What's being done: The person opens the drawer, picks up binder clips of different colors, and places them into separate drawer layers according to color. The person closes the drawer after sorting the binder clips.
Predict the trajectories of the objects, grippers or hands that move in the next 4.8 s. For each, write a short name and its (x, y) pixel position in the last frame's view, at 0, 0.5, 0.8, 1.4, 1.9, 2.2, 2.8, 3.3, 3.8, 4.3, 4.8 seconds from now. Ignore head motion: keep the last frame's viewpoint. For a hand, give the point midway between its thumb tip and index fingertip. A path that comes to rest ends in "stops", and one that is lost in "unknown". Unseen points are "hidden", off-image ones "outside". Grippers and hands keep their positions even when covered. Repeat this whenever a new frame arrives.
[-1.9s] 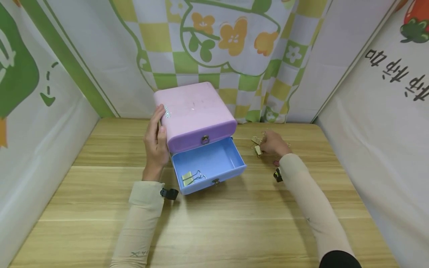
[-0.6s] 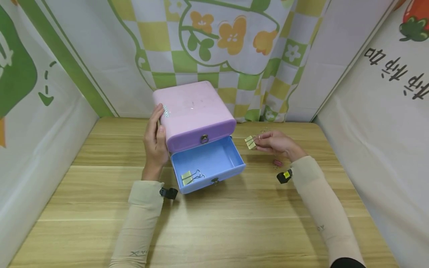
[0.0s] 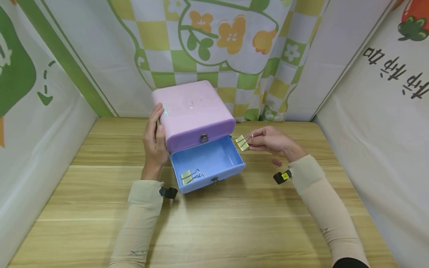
yellow binder clip: (242, 143) (230, 149) (222, 154) (205, 165) (200, 170) (200, 171) (197, 174) stops
right hand: (240, 141) (228, 146) (220, 149) (204, 159) (197, 164) (197, 164) (209, 155) (235, 137) (247, 135) (253, 139) (249, 140)

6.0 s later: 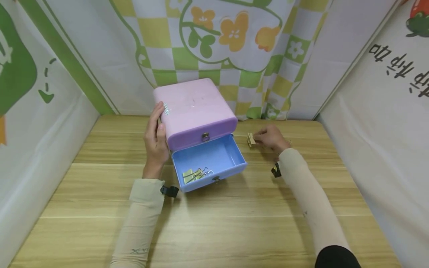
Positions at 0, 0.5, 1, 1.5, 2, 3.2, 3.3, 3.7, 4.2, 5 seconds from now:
yellow binder clip: (251, 139) (247, 136) (245, 137) (240, 142) (224, 151) (206, 167) stops
right hand: (247, 137) (246, 135) (244, 136) (239, 140) (224, 147) (203, 160) (203, 160) (205, 158) (216, 150) (255, 127)

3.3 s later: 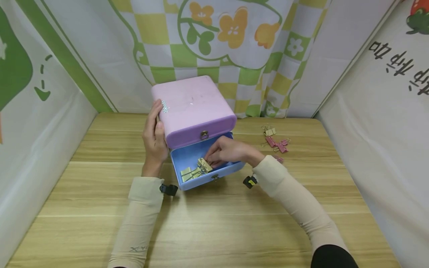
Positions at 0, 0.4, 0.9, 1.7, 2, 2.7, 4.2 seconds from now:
yellow binder clip: (270, 132) (270, 132) (270, 132) (270, 132) (270, 132) (268, 132) (256, 130)
right hand: (202, 159) (204, 156) (215, 148) (254, 125) (260, 123) (262, 127) (255, 129)

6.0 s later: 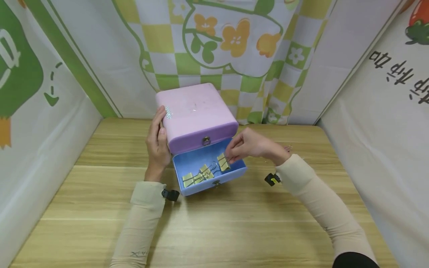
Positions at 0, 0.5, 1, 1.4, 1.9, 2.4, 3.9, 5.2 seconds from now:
yellow binder clip: (223, 162) (219, 168) (216, 171) (216, 171) (216, 171) (216, 171) hidden hidden
blue plastic drawer: (209, 167) (209, 167) (209, 167) (209, 167) (209, 167) (209, 167) (205, 155) (204, 152)
right hand: (222, 155) (217, 160) (224, 158) (227, 167) (223, 194) (209, 195) (199, 160) (197, 160)

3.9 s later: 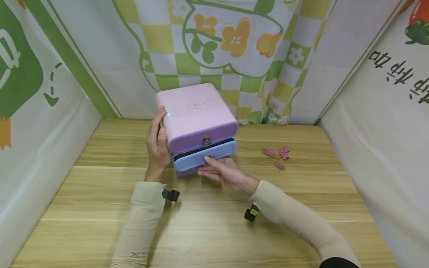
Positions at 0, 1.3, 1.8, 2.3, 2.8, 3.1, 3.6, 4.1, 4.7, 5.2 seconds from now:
purple plastic drawer: (196, 170) (196, 170) (196, 170) (196, 170) (205, 165) (204, 165) (205, 166) (208, 172) (210, 181) (210, 181)
left hand: (160, 122) (160, 122) (154, 123) (170, 141) (172, 140) (172, 140) (172, 141) (172, 139) (172, 139) (161, 134)
right hand: (199, 160) (197, 160) (209, 167) (204, 167) (201, 166) (200, 169) (201, 171) (206, 184) (211, 203) (228, 202)

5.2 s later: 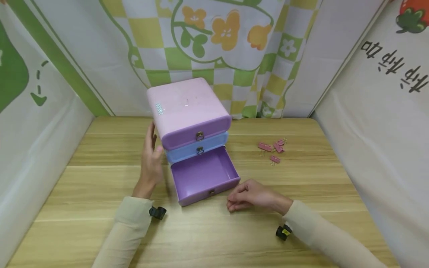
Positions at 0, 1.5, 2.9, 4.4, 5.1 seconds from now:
pink binder clip: (265, 147) (257, 148) (215, 164) (183, 191) (185, 191)
left hand: (152, 131) (150, 113) (149, 113) unknown
right hand: (223, 197) (254, 147) (219, 156) (183, 185) (192, 174)

